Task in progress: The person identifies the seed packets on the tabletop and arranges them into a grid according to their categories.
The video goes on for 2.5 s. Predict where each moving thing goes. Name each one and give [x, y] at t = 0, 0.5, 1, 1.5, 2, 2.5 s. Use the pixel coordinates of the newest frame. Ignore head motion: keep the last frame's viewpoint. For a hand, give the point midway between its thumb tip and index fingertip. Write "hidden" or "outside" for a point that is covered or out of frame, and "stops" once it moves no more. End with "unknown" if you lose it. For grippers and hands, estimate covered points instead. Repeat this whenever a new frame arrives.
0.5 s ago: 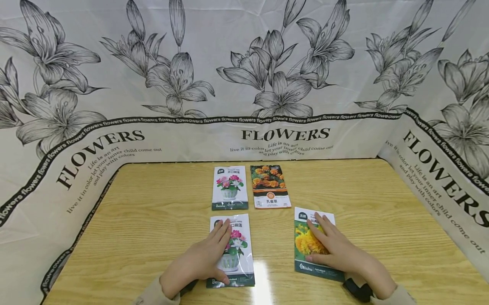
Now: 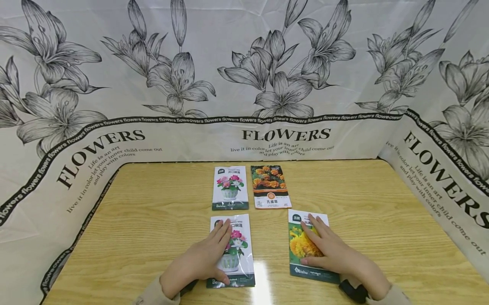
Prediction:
yellow marigold seed packet: [312, 245] [304, 246] [297, 247] [290, 247] [285, 248] [281, 248]
right hand: [307, 239] [299, 240] [293, 241] [286, 243] unknown

